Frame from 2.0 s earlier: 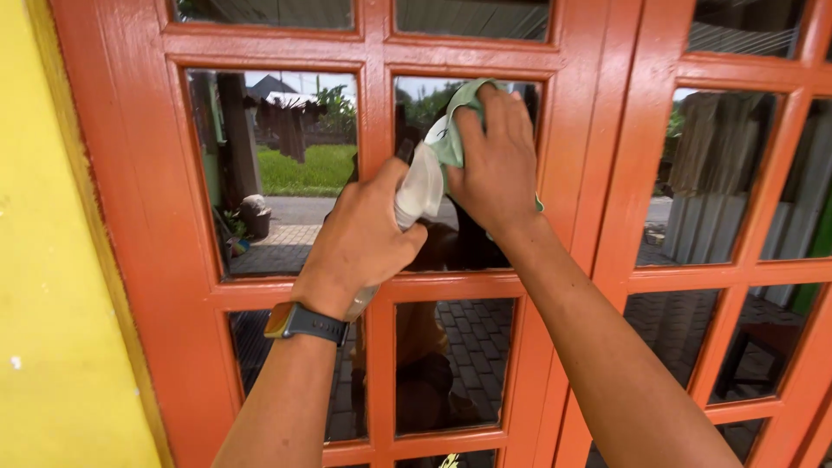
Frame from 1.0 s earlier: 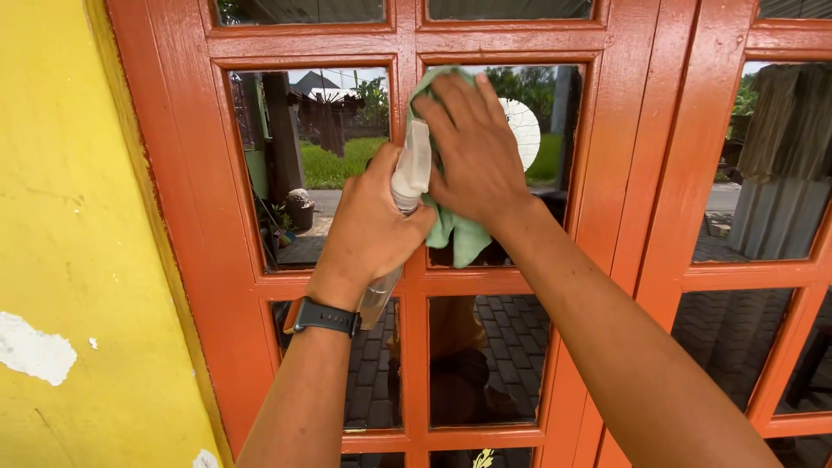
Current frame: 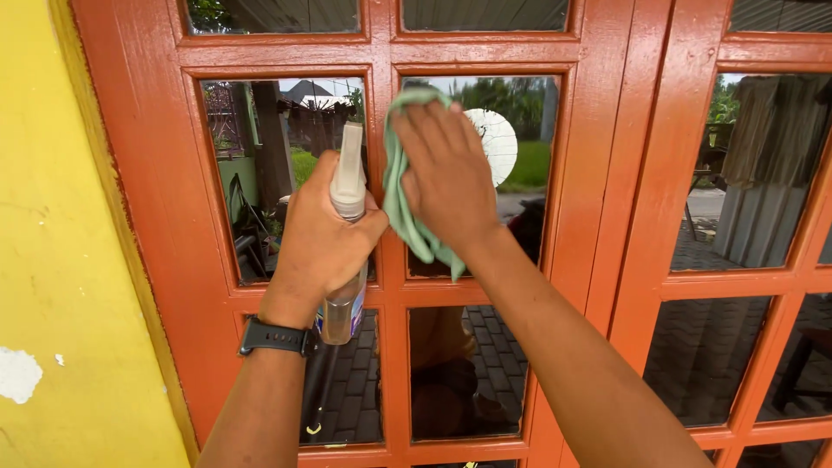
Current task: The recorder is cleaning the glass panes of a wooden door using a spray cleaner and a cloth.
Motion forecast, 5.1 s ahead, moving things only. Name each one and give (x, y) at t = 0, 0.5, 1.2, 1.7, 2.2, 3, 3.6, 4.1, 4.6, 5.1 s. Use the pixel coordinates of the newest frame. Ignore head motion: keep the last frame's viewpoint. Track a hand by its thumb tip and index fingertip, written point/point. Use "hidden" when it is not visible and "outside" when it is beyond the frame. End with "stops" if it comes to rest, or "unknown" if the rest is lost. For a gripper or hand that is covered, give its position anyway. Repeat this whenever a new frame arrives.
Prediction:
light green cloth: (422, 178) (436, 249) (420, 213) (413, 288) (423, 232) (421, 191) (506, 162) (480, 308) (540, 112) (517, 208)
right hand: (414, 168)/(399, 119) (437, 238)/(439, 195) (374, 222)/(395, 170) (396, 297)/(403, 253) (393, 231)/(403, 182) (399, 193)/(418, 134) (504, 166)/(531, 122) (487, 302)/(506, 267) (479, 104)/(501, 40) (467, 210)/(500, 159)

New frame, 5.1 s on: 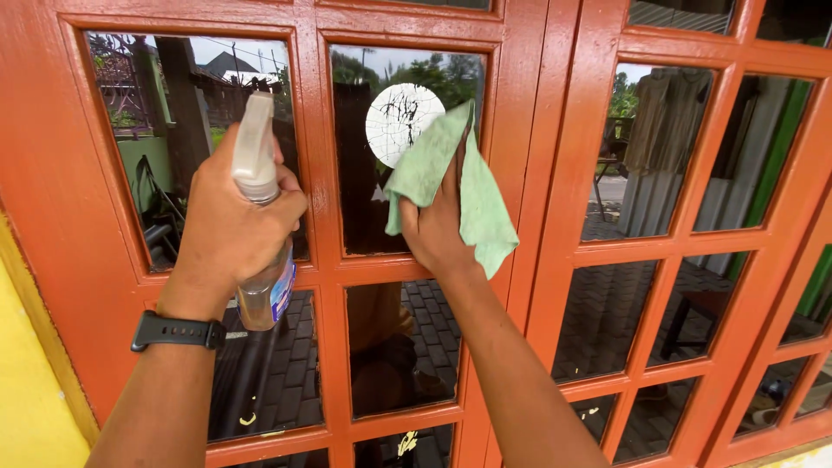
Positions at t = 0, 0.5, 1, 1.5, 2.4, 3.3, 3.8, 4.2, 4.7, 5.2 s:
clear spray bottle: (260, 214) (272, 214) (277, 214) (267, 208) (271, 217) (292, 217) (274, 214) (284, 217) (270, 205) (263, 202)
light green cloth: (452, 185) (447, 232) (359, 98) (373, 287) (366, 176) (361, 231) (350, 123) (437, 129) (467, 284) (431, 94)
left hand: (297, 191)/(280, 165) (309, 189)/(292, 163) (311, 182)/(295, 140) (305, 182)/(285, 155) (310, 194)/(292, 162) (319, 204)/(308, 155) (307, 190)/(291, 159) (318, 196)/(299, 154) (304, 179)/(290, 154) (297, 173)/(282, 148)
right hand: (404, 187)/(435, 135) (413, 245)/(421, 202) (353, 131)/(356, 74) (370, 300)/(368, 255) (349, 210)/(343, 138) (325, 262)/(333, 202) (322, 161)/(324, 93) (440, 147)/(438, 93) (462, 304)/(459, 262) (398, 100)/(415, 49)

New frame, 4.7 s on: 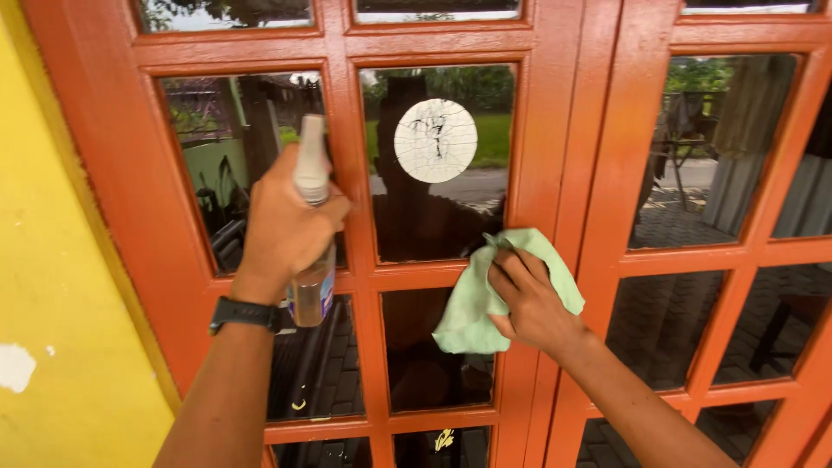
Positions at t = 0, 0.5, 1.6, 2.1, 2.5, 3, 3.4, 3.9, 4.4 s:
clear spray bottle: (311, 221) (305, 218) (317, 217) (343, 223) (305, 222) (300, 223) (313, 232) (327, 218) (328, 247)
light green cloth: (501, 290) (459, 108) (458, 250) (454, 124) (462, 212) (475, 110) (415, 167) (407, 268) (421, 300)
left hand: (339, 197)/(327, 175) (333, 192)/(320, 170) (348, 194)/(326, 165) (369, 207)/(355, 163) (337, 197)/(312, 176) (329, 197)/(312, 175) (344, 205)/(329, 172) (377, 228)/(372, 175) (397, 246)/(404, 224)
right hand: (496, 310)/(492, 268) (427, 116)/(442, 67) (436, 247)/(468, 221) (423, 131)/(441, 88) (438, 225)/(455, 184) (438, 131)/(461, 86) (370, 190)/(392, 159) (368, 274)/(376, 233) (372, 305)/(379, 271)

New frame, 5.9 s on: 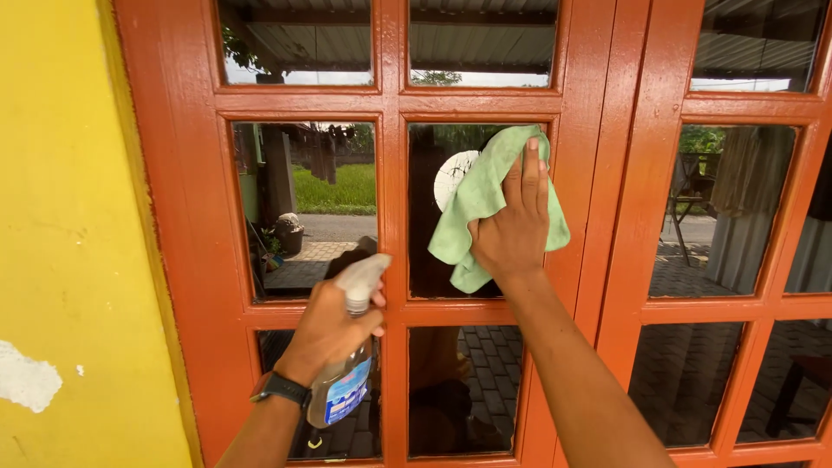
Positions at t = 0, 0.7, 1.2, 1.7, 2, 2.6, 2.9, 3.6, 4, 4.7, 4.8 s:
clear spray bottle: (348, 344) (351, 340) (351, 339) (352, 334) (357, 331) stops
light green cloth: (498, 202) (509, 257) (432, 195) (443, 327) (506, 334) (488, 182) (487, 238) (528, 156) (529, 254) (459, 171) (423, 181)
left hand: (376, 314)/(389, 254) (374, 305)/(376, 277) (374, 304)/(374, 278) (375, 300)/(374, 283) (380, 298)/(376, 280) (379, 299)/(375, 276) (380, 299)/(379, 267) (381, 300)/(381, 259) (377, 303)/(379, 273) (381, 300)/(380, 258) (379, 300)/(380, 257)
right hand: (467, 195)/(492, 150) (509, 272)/(510, 214) (415, 205)/(432, 167) (453, 334)/(458, 314) (518, 327)/(527, 305) (478, 202)/(488, 175) (470, 242)/(502, 202) (491, 164)/(516, 173) (496, 263)/(517, 251) (420, 164)/(429, 197) (384, 185)/(394, 211)

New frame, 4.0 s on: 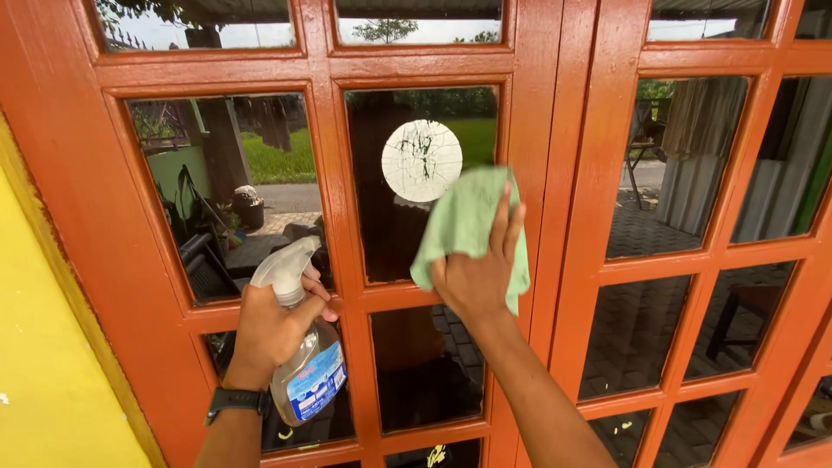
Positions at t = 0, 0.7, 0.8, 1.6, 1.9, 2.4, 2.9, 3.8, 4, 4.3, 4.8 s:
clear spray bottle: (300, 335) (299, 336) (300, 335) (298, 339) (299, 341) (317, 448) outside outside outside outside outside
light green cloth: (471, 234) (391, 152) (353, 166) (439, 142) (388, 164) (404, 292) (512, 423) outside outside outside outside
left hand: (317, 299)/(317, 267) (320, 296)/(315, 252) (318, 297)/(316, 250) (317, 301)/(315, 248) (317, 300)/(312, 247) (339, 407)/(331, 345) outside/(354, 447) (442, 435)/(429, 415) (441, 440)/(424, 421) (422, 456)/(406, 436) (439, 463)/(423, 448)
right hand: (438, 246)/(459, 231) (347, 147)/(362, 182) (309, 173)/(326, 199) (390, 146)/(426, 115) (357, 168)/(378, 135) (396, 319)/(389, 292) (467, 398)/(483, 362) outside/(585, 423) outside/(604, 429) outside/(615, 434) outside/(620, 420)

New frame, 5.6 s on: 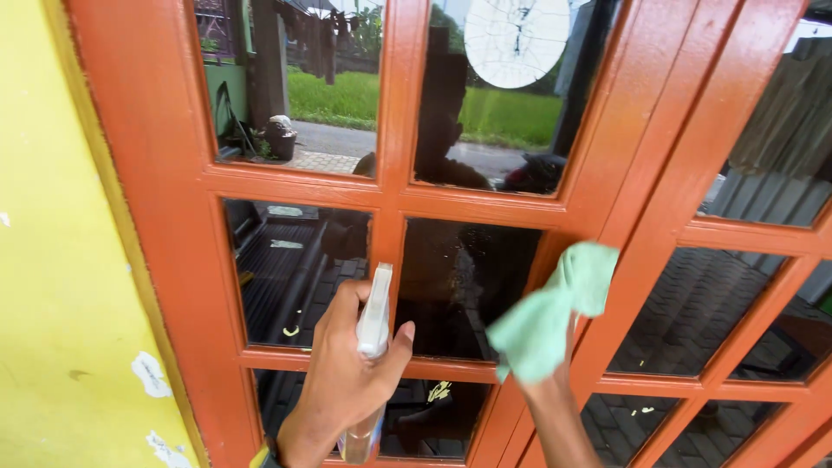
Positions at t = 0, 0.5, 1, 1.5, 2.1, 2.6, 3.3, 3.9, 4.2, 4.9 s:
clear spray bottle: (368, 364) (319, 336) (327, 341) (325, 351) stops
light green cloth: (551, 312) (405, 282) (410, 393) (436, 262) (414, 376) (494, 296) (504, 324) (432, 389) (438, 321) (515, 309)
left hand: (407, 326)/(382, 302) (353, 296)/(332, 274) (362, 295)/(340, 276) (347, 328)/(341, 302) (354, 325)/(348, 299) (351, 330)/(351, 303) (353, 326)/(351, 296) stops
right hand: (500, 304)/(552, 249) (356, 290)/(404, 237) (386, 405)/(380, 358) (388, 275)/(396, 221) (380, 365)/(390, 315) (467, 299)/(476, 255) (489, 310)/(500, 275) (409, 402)/(382, 364) (423, 331)/(390, 292) (484, 293)/(491, 258)

